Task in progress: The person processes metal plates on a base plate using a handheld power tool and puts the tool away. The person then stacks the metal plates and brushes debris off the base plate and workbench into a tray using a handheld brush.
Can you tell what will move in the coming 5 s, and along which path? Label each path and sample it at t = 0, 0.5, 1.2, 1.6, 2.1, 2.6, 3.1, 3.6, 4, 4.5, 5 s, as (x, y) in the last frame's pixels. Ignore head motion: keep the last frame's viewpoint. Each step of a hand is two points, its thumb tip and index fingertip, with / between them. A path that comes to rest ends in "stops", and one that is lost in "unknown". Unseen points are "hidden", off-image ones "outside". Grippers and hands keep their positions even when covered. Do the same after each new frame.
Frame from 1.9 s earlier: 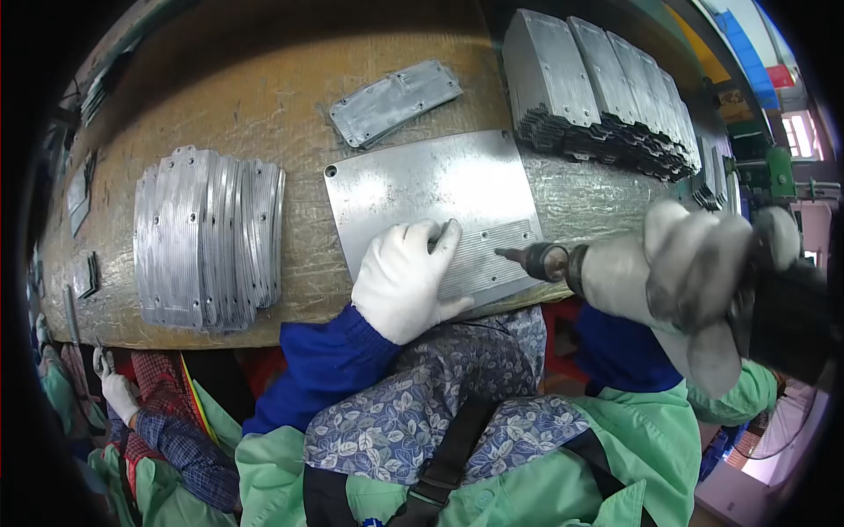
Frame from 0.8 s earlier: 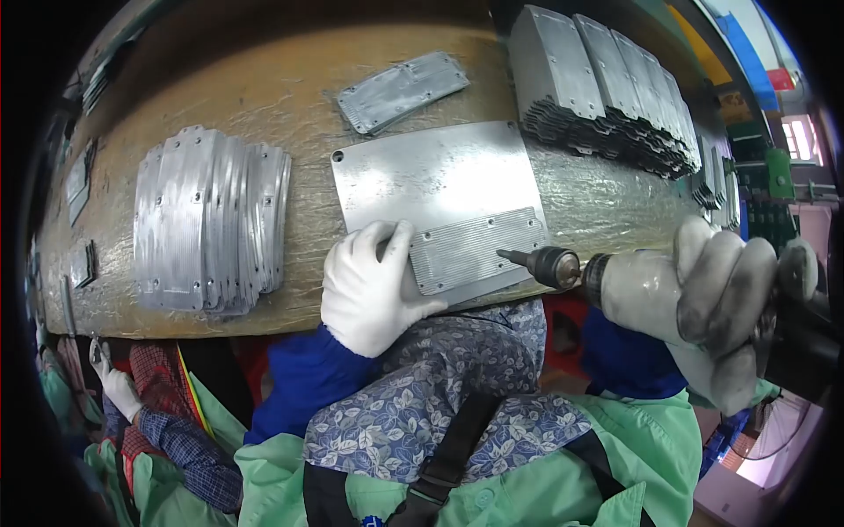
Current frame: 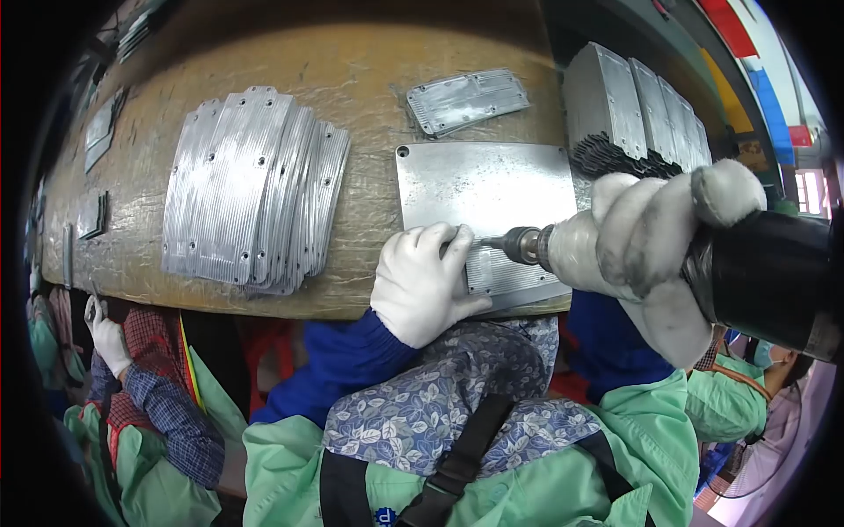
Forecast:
handheld power drill: (659, 257) (676, 336) (654, 380) (689, 365) (693, 325) (703, 334) (714, 342) (721, 350) (737, 347) (747, 334) (744, 287)
ribbed metal plate: (517, 262) (521, 262) (524, 262) (526, 264) (527, 261) (527, 260) (521, 238) (214, 193) (217, 177) stops
ribbed metal plate: (468, 99) (468, 99) (468, 99) (468, 99) (468, 99) (468, 99) (468, 99) (468, 99) (474, 95) (522, 242) (539, 266)
left hand: (479, 304)/(470, 233) (475, 304)/(473, 229) (486, 306)/(471, 232) (471, 313)/(465, 223) (481, 303)/(475, 229) (467, 310)/(469, 223) (505, 284)/(504, 210) (292, 216)/(216, 170) (471, 132)/(434, 72) (514, 279)/(505, 215) (515, 302)/(529, 232)
right hand: (647, 294)/(715, 106) (686, 398)/(792, 248) (624, 439)/(719, 353) (689, 422)/(782, 340) (701, 379)/(787, 298) (694, 367)/(755, 294) (698, 371)/(764, 302) (694, 376)/(759, 302) (716, 380)/(757, 303) (727, 355)/(773, 296) (738, 288)/(773, 232)

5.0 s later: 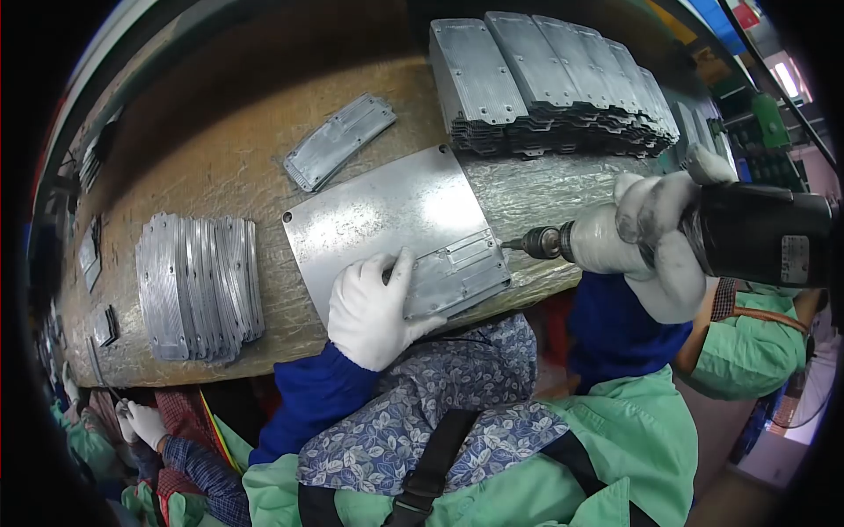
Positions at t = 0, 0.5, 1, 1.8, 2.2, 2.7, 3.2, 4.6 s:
handheld power drill: (673, 237) (671, 255) (647, 260) (656, 260) (675, 265) (671, 314) (677, 332) (609, 231)
ribbed metal plate: (446, 277) (447, 277) (430, 282) (443, 280) (448, 275) (438, 285) (419, 277) (438, 279)
left hand: (429, 320)/(411, 250) (431, 315)/(410, 249) (429, 319)/(404, 257) (433, 316)/(411, 257) (428, 317)/(413, 246) (426, 308)/(414, 272) (394, 268)/(387, 260) (413, 327)/(398, 256)
right hand: (663, 243)/(700, 130) (667, 263)/(717, 144) (672, 270)/(659, 189) (663, 257)/(689, 201) (651, 281)/(704, 155) (738, 367)/(771, 244) (757, 388)/(723, 325) (604, 260)/(651, 111)

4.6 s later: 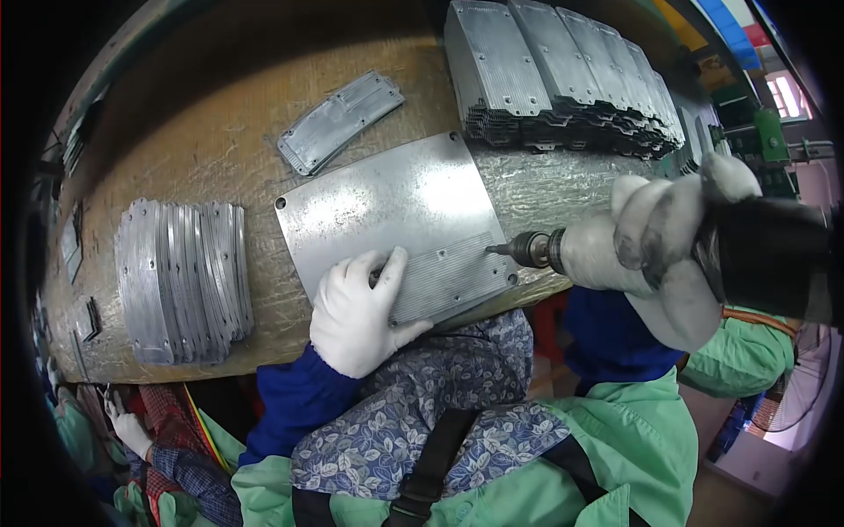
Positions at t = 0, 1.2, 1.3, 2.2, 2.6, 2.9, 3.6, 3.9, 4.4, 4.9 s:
handheld power drill: (666, 256) (660, 300) (636, 294) (591, 351) (578, 387) (581, 392) (354, 404) (291, 379) (381, 458) (397, 484)
ribbed metal plate: (444, 277) (442, 277) (440, 278) (431, 281) (432, 279) (432, 278) (419, 287) (417, 285) (419, 286) (423, 279)
left hand: (415, 327)/(403, 251) (417, 323)/(401, 251) (416, 322)/(400, 250) (418, 322)/(397, 251) (420, 320)/(397, 251) (421, 321)/(396, 251) (393, 332)/(358, 270) stops
right hand: (660, 286)/(716, 138) (697, 362)/(776, 226) (671, 350)/(765, 177) (627, 434)/(763, 308) (580, 464)/(690, 356) (566, 480)/(662, 365) (417, 435)/(176, 110) (370, 415)/(134, 239) outside (429, 522)/(381, 526)

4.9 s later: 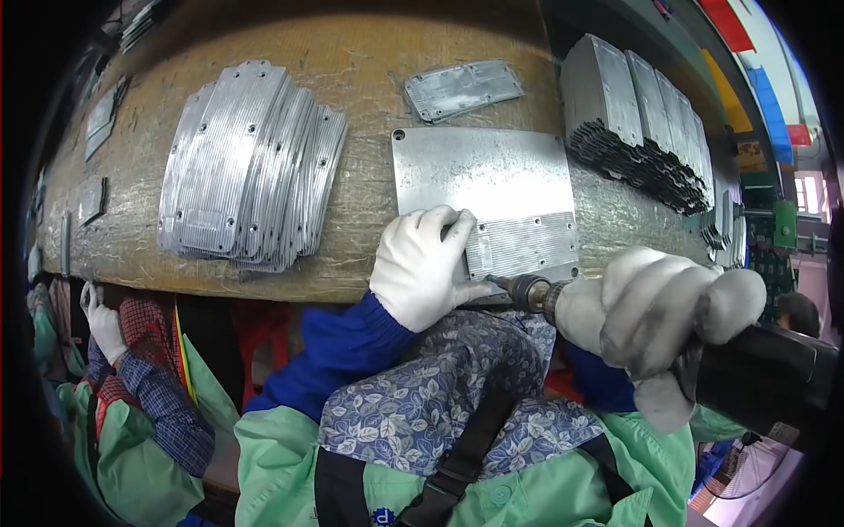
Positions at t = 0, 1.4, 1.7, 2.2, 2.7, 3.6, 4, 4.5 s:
handheld power drill: (659, 337) (713, 369) (736, 283) (726, 252) (734, 280) (709, 298) (714, 306) (720, 310)
ribbed metal plate: (521, 246) (536, 244) (540, 245) (538, 243) (540, 243) (537, 242) (533, 246) (211, 126)
left hand: (480, 291)/(469, 217) (526, 341)/(529, 319) (494, 300)/(503, 208) (494, 287)/(501, 212) (495, 287)/(498, 210) (445, 235)/(462, 201) (504, 286)/(508, 215) (229, 191)/(150, 161)
right hand: (623, 415)/(726, 303) (784, 394)/(803, 357) (748, 328)/(794, 258) (737, 282)/(766, 205) (742, 331)/(791, 262) (719, 332)/(765, 268) (714, 326)/(768, 267) (715, 324)/(769, 261)

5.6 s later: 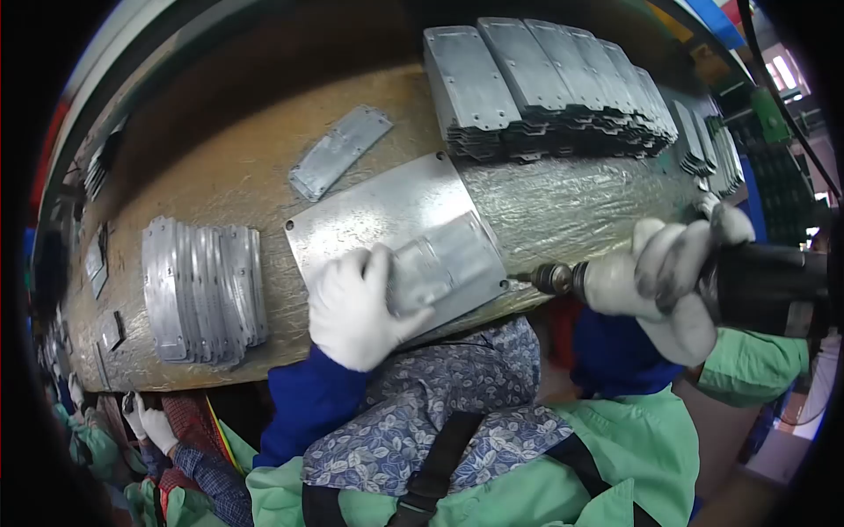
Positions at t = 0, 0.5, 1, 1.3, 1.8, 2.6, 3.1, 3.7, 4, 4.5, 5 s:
handheld power drill: (673, 286) (656, 234) (648, 231) (655, 256) (634, 255) (655, 258) (588, 222) (588, 241) (593, 269) (567, 283) (446, 231)
ribbed metal plate: (433, 263) (453, 282) (454, 281) (454, 281) (454, 282) (430, 274) (435, 282) stops
left hand: (414, 311)/(381, 252) (431, 323)/(416, 254) (431, 323)/(423, 253) (434, 321)/(418, 253) (432, 323)/(423, 251) (408, 297)/(392, 246) (414, 324)/(399, 255) unknown
right hand: (671, 315)/(723, 184) (660, 247)/(694, 130) (661, 261)/(695, 131) (673, 277)/(710, 160) (643, 292)/(680, 162) (678, 293)/(721, 159) (613, 237)/(624, 73) (619, 272)/(636, 108) (627, 301)/(661, 143) (595, 326)/(631, 175) (473, 283)/(462, 45)

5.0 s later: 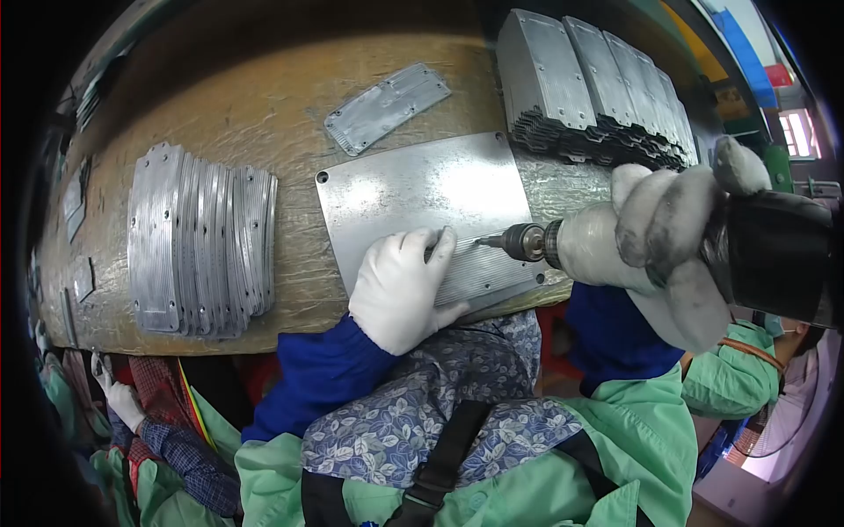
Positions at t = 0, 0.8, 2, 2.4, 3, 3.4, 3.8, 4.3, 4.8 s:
handheld power drill: (659, 248) (662, 336) (577, 307) (486, 310) (550, 406) (513, 427) (564, 424) (563, 321) (539, 314)
left hand: (455, 304)/(453, 233) (455, 305)/(451, 233) (423, 318)/(401, 249) (427, 320)/(402, 248) (425, 321)/(405, 244) (430, 320)/(405, 246) (429, 317)/(406, 244) stops
right hand: (666, 297)/(722, 109) (687, 376)/(777, 261) (609, 345)/(685, 68) (505, 345)/(516, 39) (591, 470)/(666, 442) (546, 479)/(564, 459) (592, 496)/(710, 415) (611, 374)/(713, 136) (541, 358)/(599, 11)

